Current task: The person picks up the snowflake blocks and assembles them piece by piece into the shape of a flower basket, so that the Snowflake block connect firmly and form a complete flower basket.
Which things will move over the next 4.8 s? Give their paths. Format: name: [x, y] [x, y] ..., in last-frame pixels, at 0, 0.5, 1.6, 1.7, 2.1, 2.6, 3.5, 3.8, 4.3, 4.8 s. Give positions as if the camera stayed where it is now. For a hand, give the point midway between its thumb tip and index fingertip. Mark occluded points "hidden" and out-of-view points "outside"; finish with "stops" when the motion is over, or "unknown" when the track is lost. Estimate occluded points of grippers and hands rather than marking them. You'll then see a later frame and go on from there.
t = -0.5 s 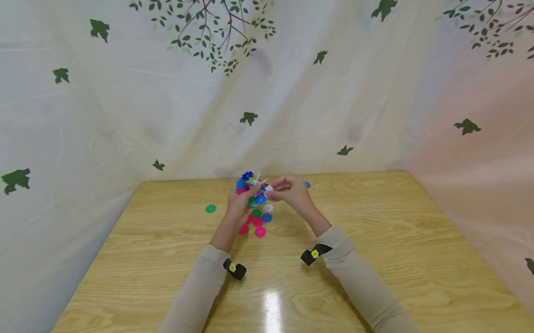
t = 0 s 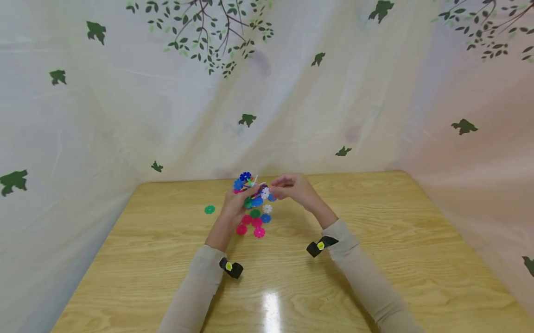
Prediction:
blue snowflake block: [306, 186] [306, 186] [304, 185] [305, 187] [300, 197] [279, 187] [271, 190] [269, 191] stops
right hand: [272, 187] [298, 179] [304, 186] [304, 188] [298, 195] [279, 183] [270, 187] stops

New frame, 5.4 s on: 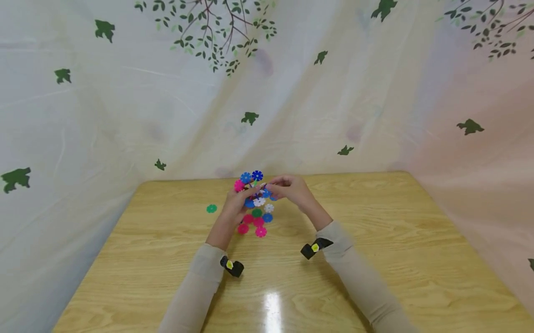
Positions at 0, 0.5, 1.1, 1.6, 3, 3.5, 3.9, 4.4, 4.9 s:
blue snowflake block: [288, 191] [288, 191] [288, 189] [292, 193] [277, 185] stops
right hand: [269, 185] [286, 185] [288, 189] [293, 193] [278, 182] stops

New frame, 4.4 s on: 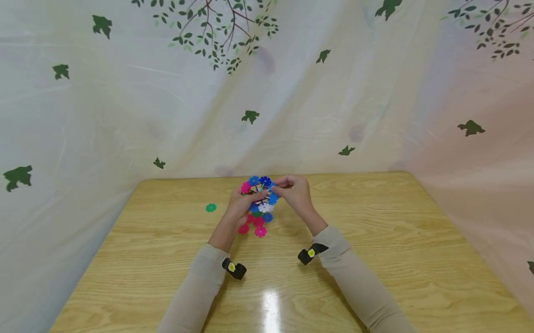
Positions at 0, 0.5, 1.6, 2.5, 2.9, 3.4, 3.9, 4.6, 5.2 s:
multicolored snowflake block basket assembly: [259, 194] [262, 194] [266, 187] [270, 185] [264, 184] [262, 184] [259, 185] [254, 185] [253, 186]
white snowflake block: [264, 207] [266, 206] hidden [285, 186] [281, 183] hidden hidden hidden hidden
left hand: [264, 189] [264, 188] [270, 185] [265, 175] [263, 179] [261, 177] [260, 176] [255, 175] [254, 176]
right hand: [273, 185] [275, 185] [265, 194] [272, 189] [271, 186] [274, 188] [273, 188] [281, 193] [274, 197]

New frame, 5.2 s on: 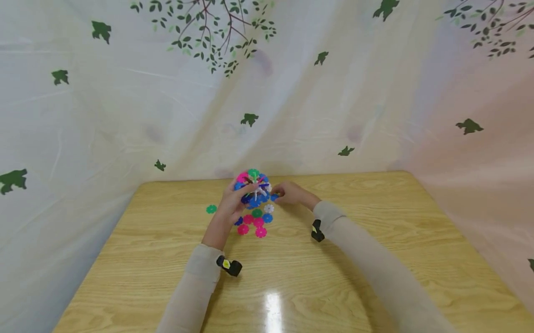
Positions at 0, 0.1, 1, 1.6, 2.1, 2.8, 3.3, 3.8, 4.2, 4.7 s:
blue snowflake block: [275, 197] [276, 198] [278, 198] [279, 174] [272, 177] [272, 182] [271, 184] [268, 183] [260, 177] [255, 174]
left hand: [254, 178] [254, 177] [256, 179] [257, 179] [259, 180] [262, 182] [262, 182] [258, 180] [247, 177] [242, 175]
right hand: [274, 199] [275, 200] [278, 197] [279, 170] [273, 173] [274, 179] [273, 182] [270, 179] [272, 175] [270, 206]

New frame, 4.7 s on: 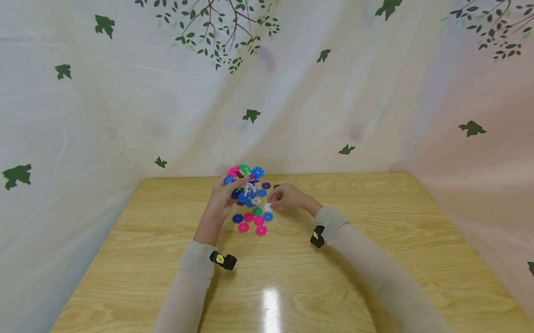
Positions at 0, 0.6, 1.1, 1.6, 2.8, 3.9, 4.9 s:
multicolored snowflake block basket assembly: [244, 185] [254, 189] [262, 194] [263, 195] [265, 193] [251, 187] [259, 187]
blue snowflake block: [257, 173] [268, 183] [277, 190] [278, 192] [280, 190] [266, 187] [274, 194]
white snowflake block: [269, 207] [278, 200] [277, 177] [273, 181] [275, 180] [265, 176] [274, 183]
blue snowflake block: [268, 216] [268, 216] [268, 216] [268, 216] [268, 216] [268, 216] [286, 211]
left hand: [244, 173] [255, 181] [264, 186] [266, 189] [264, 186] [251, 175] [261, 178]
right hand: [271, 205] [280, 198] [279, 173] [275, 179] [277, 177] [274, 190] [285, 208]

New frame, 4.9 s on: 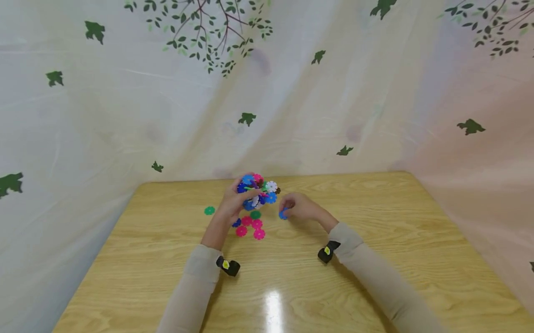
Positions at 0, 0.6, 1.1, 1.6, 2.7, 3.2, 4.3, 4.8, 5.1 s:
multicolored snowflake block basket assembly: [256, 191] [263, 196] [263, 198] [263, 199] [263, 199] [262, 199] [257, 187] [250, 187] [244, 186]
blue snowflake block: [271, 198] [277, 204] [278, 206] [277, 207] [276, 210] [276, 208] [266, 202] [258, 200] [256, 196]
white snowflake block: [271, 187] [278, 193] [280, 195] [278, 196] [279, 199] [277, 197] [272, 193] [265, 192] [260, 188]
blue snowflake block: [284, 215] [281, 179] [274, 184] [272, 184] [272, 187] [271, 187] [273, 181] [266, 181] [258, 176]
left hand: [257, 182] [265, 186] [266, 188] [265, 188] [266, 190] [265, 189] [259, 183] [252, 180] [245, 177]
right hand: [283, 212] [282, 176] [276, 181] [273, 182] [272, 186] [272, 185] [274, 180] [270, 179] [266, 204]

